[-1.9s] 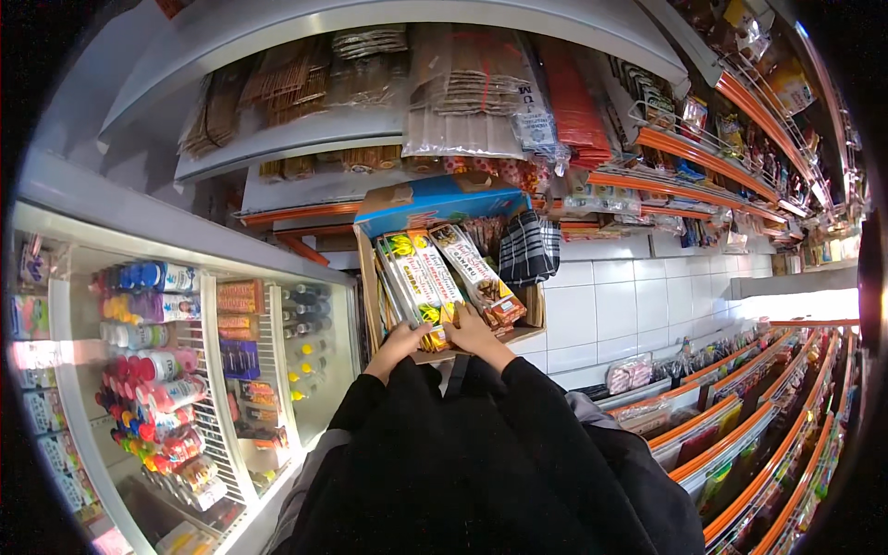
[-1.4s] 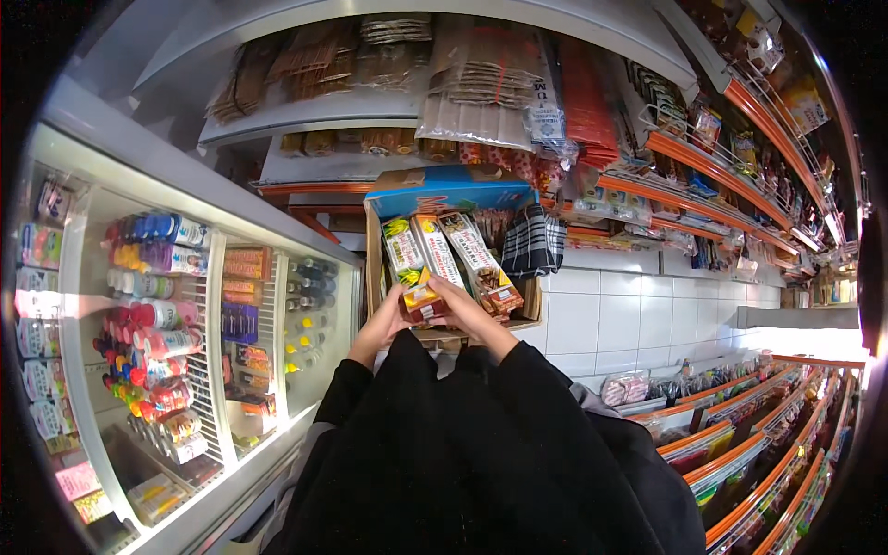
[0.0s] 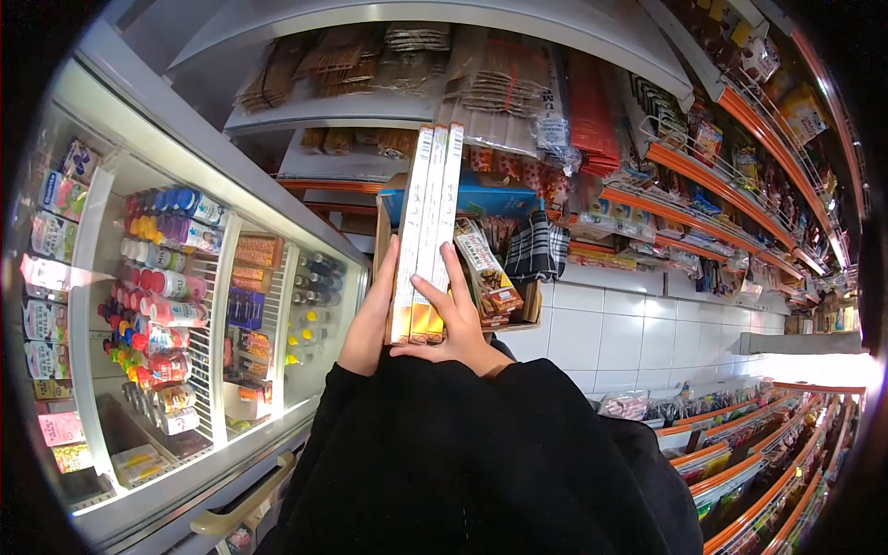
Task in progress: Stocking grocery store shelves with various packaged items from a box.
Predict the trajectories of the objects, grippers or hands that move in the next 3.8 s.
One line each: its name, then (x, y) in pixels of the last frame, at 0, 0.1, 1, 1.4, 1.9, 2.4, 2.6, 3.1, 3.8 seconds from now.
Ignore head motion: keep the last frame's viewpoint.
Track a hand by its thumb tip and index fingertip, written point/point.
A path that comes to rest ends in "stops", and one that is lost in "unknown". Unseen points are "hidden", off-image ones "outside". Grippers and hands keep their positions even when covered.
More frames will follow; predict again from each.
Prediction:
stack of white and green Sandat incense boxes: (425, 236) (426, 234) (387, 229) (366, 227) (345, 254) (413, 291) (417, 291) (416, 283) hidden
stack of white and brown Gaharu incense boxes: (484, 269) (484, 269) (484, 269) (484, 269) (484, 269) (484, 269) (482, 270) (484, 270) (438, 216)
left hand: (390, 240)/(433, 235) (391, 235)/(438, 229) (383, 259)/(398, 251) (351, 279)/(380, 256) (334, 291)/(345, 272) (413, 273)/(420, 279) (420, 273)/(416, 283) (419, 269)/(413, 277) (401, 224)/(432, 200)
right hand: (397, 350)/(413, 277) (396, 355)/(410, 287) (401, 313)/(439, 246) (398, 311)/(416, 256) (381, 323)/(392, 267) (464, 295)/(469, 291) (501, 277)/(516, 286) (494, 278)/(489, 297) (479, 308)/(504, 242)

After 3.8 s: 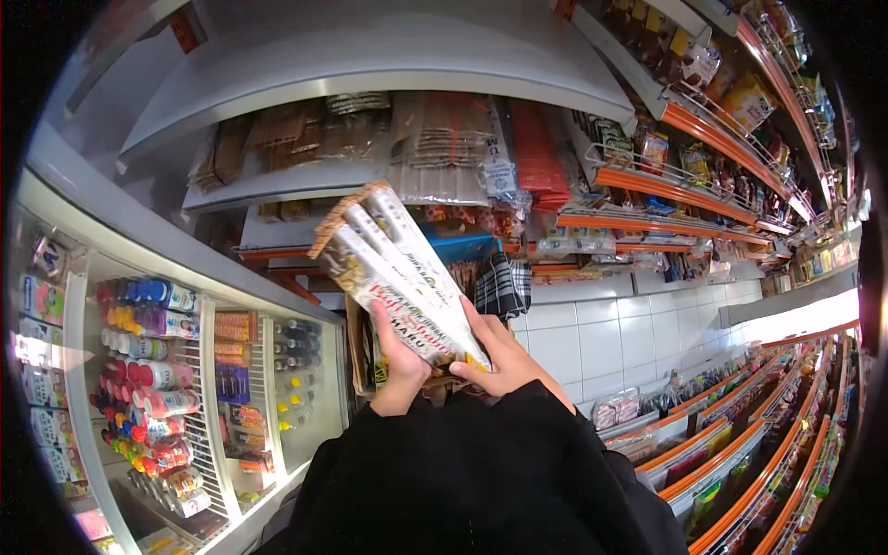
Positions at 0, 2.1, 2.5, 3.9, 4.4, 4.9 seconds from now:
stack of white and brown Gaharu incense boxes: (402, 284) (439, 335) (445, 286) (228, 156) outside outside
right hand: (456, 367)/(469, 300) (381, 417)/(500, 284) (443, 419)/(448, 204) (324, 372)/(321, 229) outside unknown

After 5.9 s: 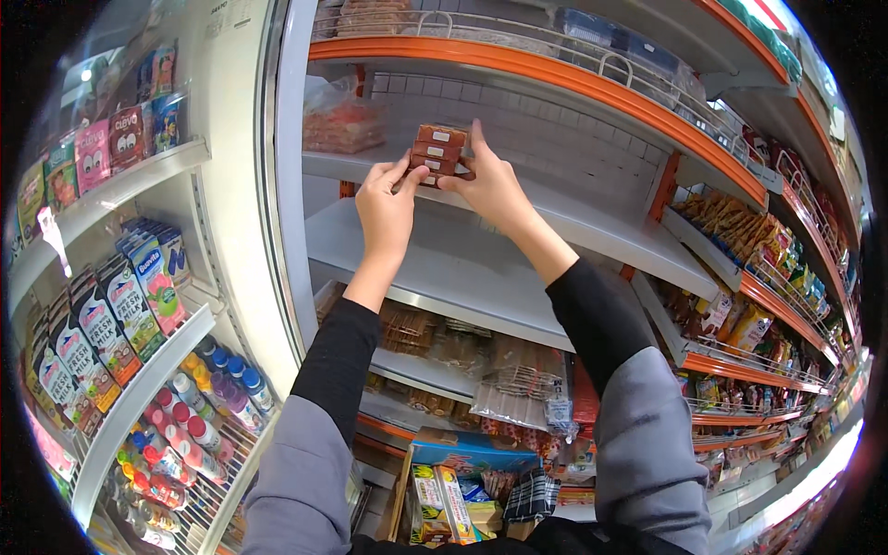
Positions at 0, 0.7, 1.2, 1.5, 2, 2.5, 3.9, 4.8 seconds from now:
stack of white and green Sandat incense boxes: (429, 502) (429, 502) (429, 502) (429, 502) (429, 502) (429, 502) (421, 509) (455, 482)
stack of white and brown Gaharu incense boxes: (438, 155) (400, 137) (399, 139) (393, 137) (393, 137) (390, 137) hidden hidden
left hand: (423, 169)/(411, 153) (378, 151)/(376, 149) (377, 150)/(374, 153) (373, 149)/(369, 152) (370, 150)/(367, 152) (376, 150)/(370, 125) (419, 521)/(416, 522) (474, 476)/(470, 449)
right hand: (441, 179)/(474, 120) (408, 163)/(422, 155) (408, 163)/(421, 160) (405, 162)/(411, 157) (411, 163)/(408, 158) (423, 146)/(415, 138) (449, 525)/(441, 529) (508, 508)/(486, 510)

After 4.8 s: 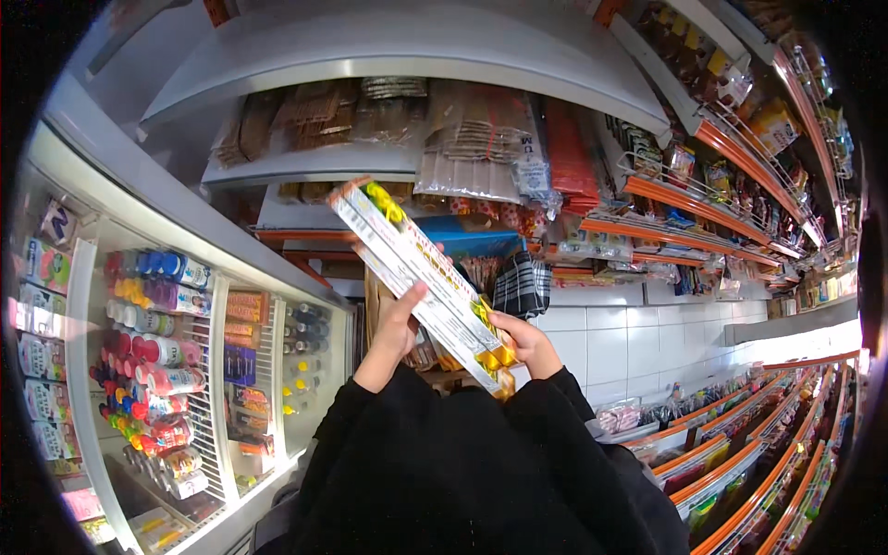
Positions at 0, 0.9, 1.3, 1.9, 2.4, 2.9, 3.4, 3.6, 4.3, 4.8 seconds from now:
stack of white and green Sandat incense boxes: (422, 287) (411, 242) (391, 214) (397, 142) (405, 121) (379, 142) (384, 173) (379, 185) outside hidden
left hand: (426, 285)/(421, 245) (453, 279)/(405, 196) (409, 239)/(346, 158) (474, 234)/(429, 137) (474, 214)/(433, 127) (339, 137)/(351, 99) (328, 156)/(360, 114) (319, 195)/(374, 123) (419, 284)/(321, 156) outside
right hand: (489, 314)/(465, 318) (478, 253)/(446, 252) (489, 243)/(460, 231) (486, 222)/(443, 217) (491, 219)/(440, 212) (483, 321)/(497, 202) (457, 344)/(487, 224) (486, 344)/(449, 239) (483, 236)/(463, 158) outside

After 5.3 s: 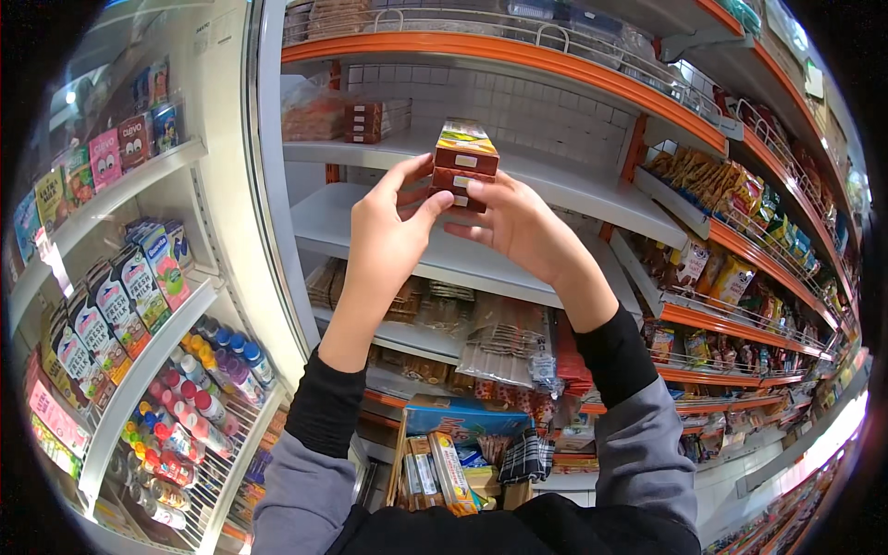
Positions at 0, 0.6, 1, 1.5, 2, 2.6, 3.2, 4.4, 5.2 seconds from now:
stack of white and green Sandat incense boxes: (465, 162) (467, 156) (438, 143) (413, 132) (404, 125) (401, 125) (403, 126) (420, 131) (414, 136)
left hand: (447, 196)/(430, 156) (443, 178)/(429, 163) (419, 159)/(405, 157) (390, 142)/(383, 147) (378, 136)/(370, 139) (377, 135)/(364, 139) (382, 137)/(372, 138) (397, 143)/(393, 141) (393, 142)/(387, 141)
right hand: (482, 177)/(454, 167) (478, 191)/(471, 175) (445, 175)/(465, 151) (412, 156)/(432, 131) (400, 148)/(416, 137) (394, 147)/(410, 140) (411, 146)/(418, 142) (433, 149)/(437, 146) (430, 146)/(435, 144)

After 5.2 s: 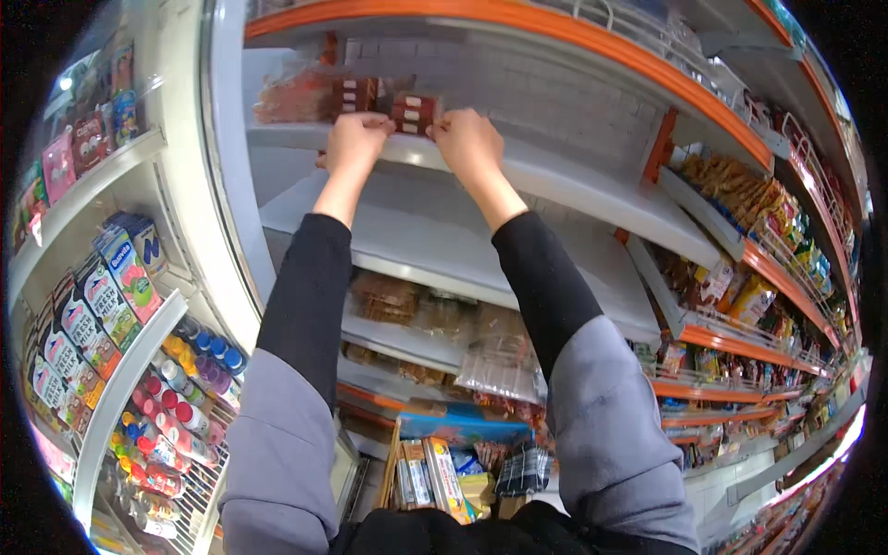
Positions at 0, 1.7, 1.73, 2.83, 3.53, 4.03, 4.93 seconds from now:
orange and white Mekenyem incense box: (444, 480) (463, 479) (456, 481) (419, 477) (416, 469) (445, 435) (480, 346)
left hand: (389, 122)/(383, 120) (442, 497)/(445, 505) (439, 497)/(440, 506) (430, 493)/(414, 464) (414, 481)/(407, 458) (440, 473)/(438, 458) (449, 435)/(442, 394)
right hand: (433, 127)/(439, 125) (454, 506)/(461, 505) (456, 506)/(461, 507) (488, 482)/(463, 483) (463, 498)/(448, 504) (467, 484)/(458, 477) (466, 454)/(477, 417)

